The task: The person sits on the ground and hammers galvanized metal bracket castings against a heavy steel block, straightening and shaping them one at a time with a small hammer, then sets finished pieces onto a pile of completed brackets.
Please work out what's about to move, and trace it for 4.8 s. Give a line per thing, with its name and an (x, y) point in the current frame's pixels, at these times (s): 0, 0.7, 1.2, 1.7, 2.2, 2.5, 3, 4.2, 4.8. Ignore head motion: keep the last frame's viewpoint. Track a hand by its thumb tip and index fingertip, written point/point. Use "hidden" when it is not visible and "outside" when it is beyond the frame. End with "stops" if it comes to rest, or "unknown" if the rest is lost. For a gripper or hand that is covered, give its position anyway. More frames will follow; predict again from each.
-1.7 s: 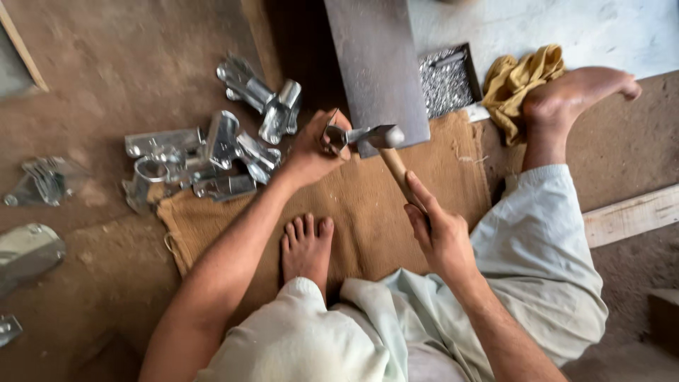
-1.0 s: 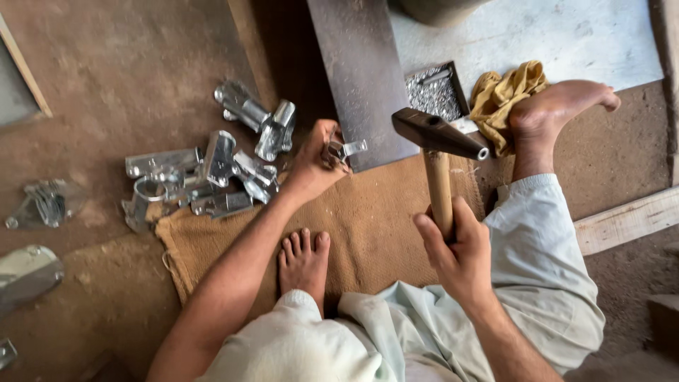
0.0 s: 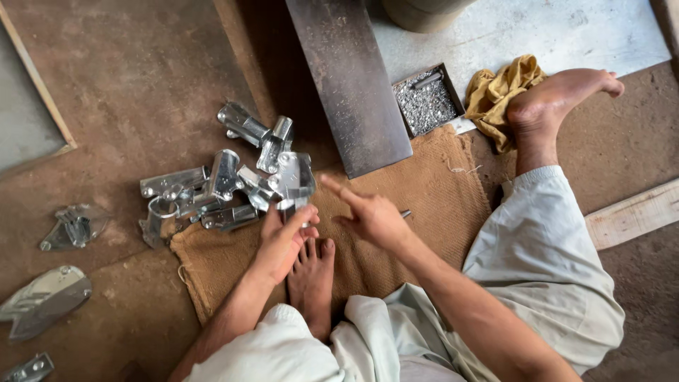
small wooden-handled hammer: (404, 215) (398, 223) (393, 229) (402, 250) (408, 251) (404, 197) (430, 195) (406, 269) (406, 269)
galvanized metal bracket: (294, 183) (368, 211) (344, 147) (335, 130) (350, 146) (353, 148) (353, 151) (326, 150) (340, 146)
left hand: (306, 209)/(304, 195) (359, 237)/(351, 223) (341, 168)/(336, 131) (332, 156)/(322, 120) (347, 166)/(345, 129) (351, 167)/(352, 131) (350, 169)/(352, 132) (323, 173)/(316, 135) (338, 168)/(331, 129)
right hand: (341, 220)/(339, 174) (390, 227)/(379, 202) (384, 234)/(377, 229) (364, 158)/(370, 153) (408, 278)/(415, 275) (417, 239)/(414, 250) (420, 217)/(435, 225) (393, 181)/(390, 181) (368, 155)/(374, 140)

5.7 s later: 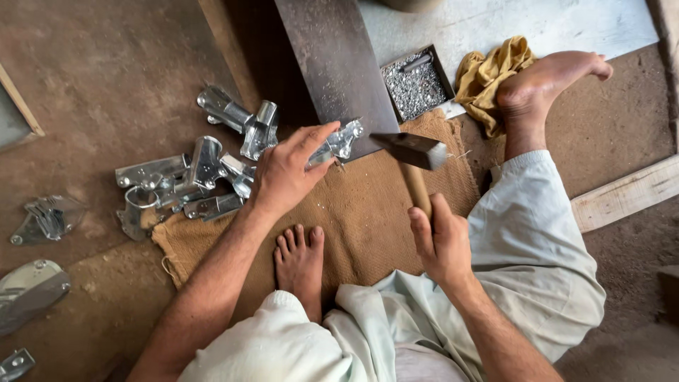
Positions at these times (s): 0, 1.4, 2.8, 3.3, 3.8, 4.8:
small wooden-handled hammer: (416, 183) (407, 165) (396, 253) (397, 230) (389, 168) (396, 240)
galvanized metal bracket: (337, 143) (341, 148) (318, 112) (325, 116) (324, 113) (325, 126)
left hand: (333, 161)/(335, 121) (341, 162)/(335, 125) (311, 83)/(313, 98) (328, 95)/(319, 104) (329, 94)/(318, 102) (329, 99)/(316, 108)
right hand: (410, 202)/(419, 214) (400, 186)/(407, 197) (370, 162)/(372, 157) (402, 259)/(404, 263) (401, 201)/(404, 217) (412, 250)/(419, 258)

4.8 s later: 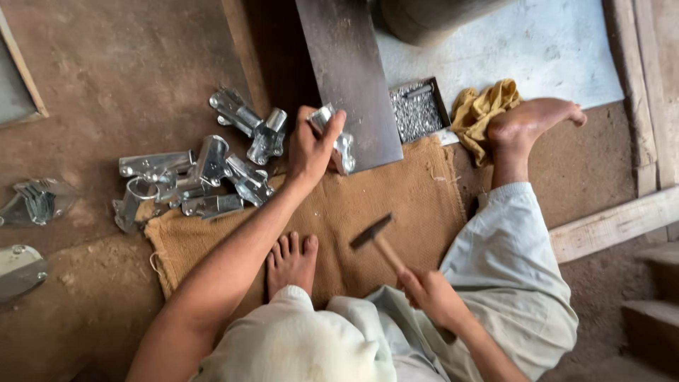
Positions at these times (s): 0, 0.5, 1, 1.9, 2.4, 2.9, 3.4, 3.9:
small wooden-handled hammer: (388, 255) (389, 264) (389, 264) (384, 185) (417, 187) (400, 244) (390, 259) (389, 266)
galvanized metal bracket: (334, 138) (324, 148) (330, 138) (335, 143) (336, 145) (384, 81) hidden hidden
galvanized metal bracket: (267, 136) (267, 136) (267, 136) (267, 136) (267, 136) (267, 136) (272, 131) (241, 110)
left hand: (342, 114)/(327, 121) (327, 122)/(315, 133) (337, 117)/(328, 123) (350, 125)/(330, 126) (342, 121)/(329, 133) (394, 50)/(376, 70) (290, 121)/(264, 104) (259, 122)/(235, 102)
right hand: (402, 265)/(407, 275) (366, 189)/(368, 185) (373, 232)/(393, 202) (393, 221)/(399, 234) (411, 233)/(421, 240) (400, 263)/(406, 278) (380, 260)/(378, 255) (358, 189)/(357, 181)

